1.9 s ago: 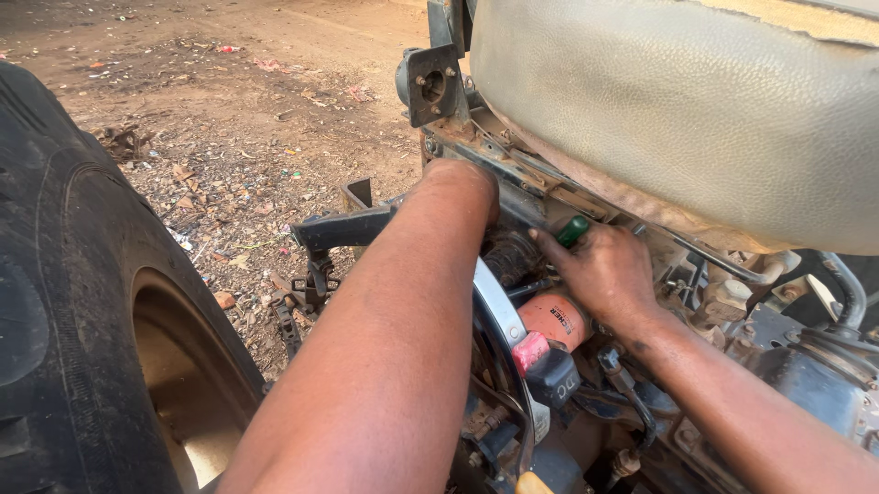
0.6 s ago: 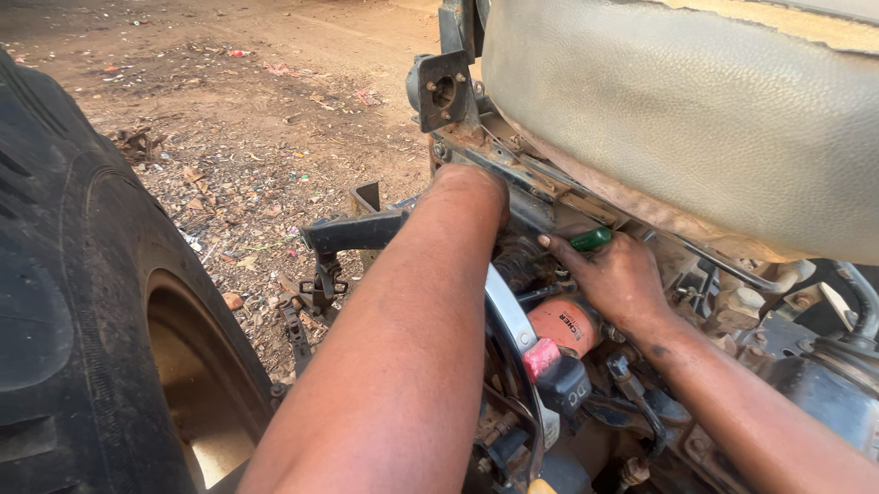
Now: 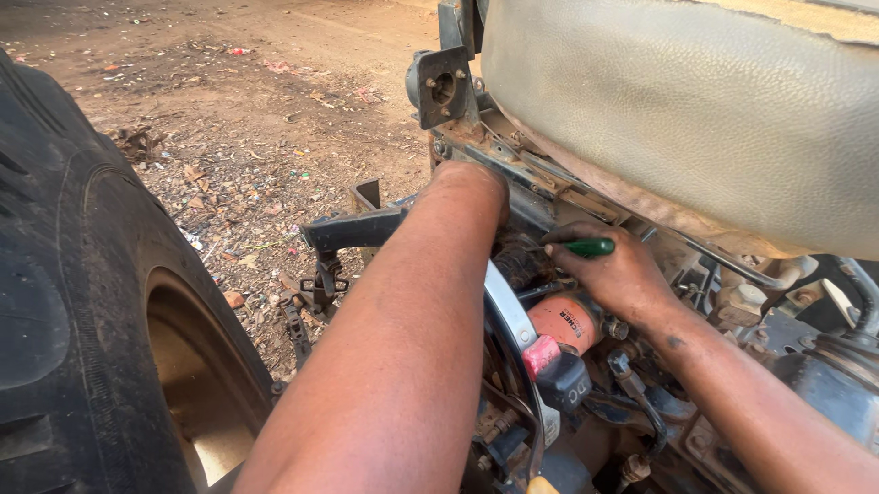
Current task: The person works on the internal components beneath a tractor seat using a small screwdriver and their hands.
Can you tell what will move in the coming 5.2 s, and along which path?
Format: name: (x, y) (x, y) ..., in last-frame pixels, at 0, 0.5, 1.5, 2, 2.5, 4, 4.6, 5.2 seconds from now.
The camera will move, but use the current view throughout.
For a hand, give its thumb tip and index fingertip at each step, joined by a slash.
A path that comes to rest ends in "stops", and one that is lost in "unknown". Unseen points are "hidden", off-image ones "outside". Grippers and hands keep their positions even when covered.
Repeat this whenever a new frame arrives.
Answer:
green-handled screwdriver: (570, 248) (555, 253) (562, 254) (555, 251) (570, 245) (571, 221) (567, 221) (571, 201)
left hand: (485, 215)/(483, 203) (485, 216)/(482, 201) (483, 216)/(482, 203) (487, 216)/(483, 204) (483, 215)/(480, 203) (493, 245)/(483, 239) (502, 244)/(489, 229) (505, 246)/(488, 236)
right hand: (548, 256)/(548, 247) (539, 263)/(537, 250) (544, 258)/(542, 248) (535, 260)/(534, 255) (550, 245)/(558, 244) (556, 224)/(565, 214) (558, 218)/(561, 212) (581, 203)/(597, 190)

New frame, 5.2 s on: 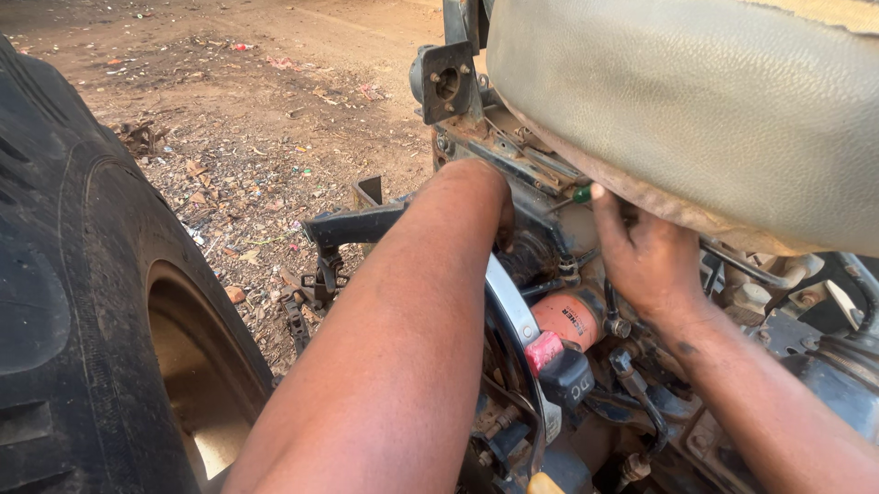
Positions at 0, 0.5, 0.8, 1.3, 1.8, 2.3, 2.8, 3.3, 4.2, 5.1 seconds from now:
green-handled screwdriver: (578, 196) (568, 232) (554, 232) (564, 217) (574, 216) (572, 210) (575, 212) (578, 217) (588, 217) (579, 215)
left hand: (511, 242)/(494, 231) (496, 238)/(482, 225) (493, 227)/(483, 215) (493, 216)/(488, 205) stops
right hand: (588, 198)/(605, 186) (564, 241)/(559, 206) (544, 242)/(539, 203) (563, 228)/(564, 199) (567, 219)/(567, 187) (569, 218)/(573, 191) (563, 221)/(566, 202) (565, 222)/(581, 203) (568, 217)/(575, 210) (571, 221)/(571, 196)

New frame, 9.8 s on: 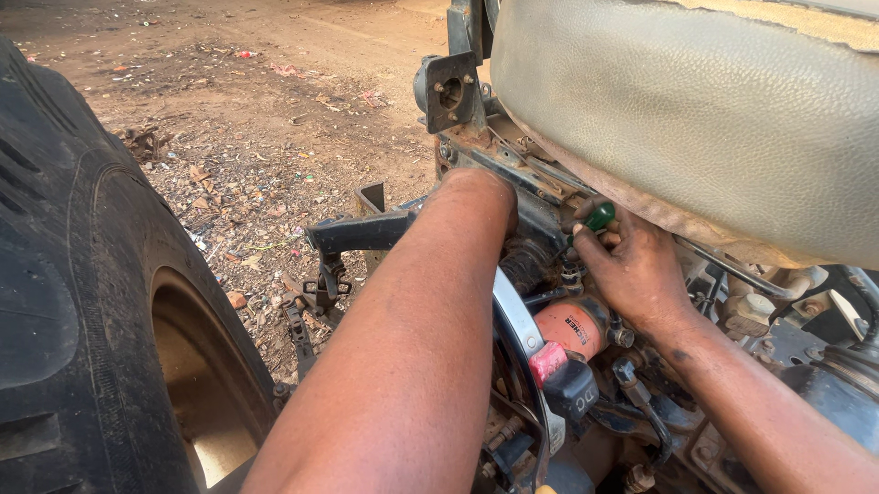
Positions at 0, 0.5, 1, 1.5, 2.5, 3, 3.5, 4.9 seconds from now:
green-handled screwdriver: (591, 222) (581, 220) (576, 224) (560, 239) (587, 248) (577, 253) (587, 239) (570, 242)
right hand: (579, 230)/(584, 218) (568, 227)/(577, 213) (566, 231)/(575, 212) (547, 245)/(557, 233) (558, 247)/(558, 251) (553, 245)/(562, 260) (562, 231)/(564, 230) (554, 249)/(573, 221)

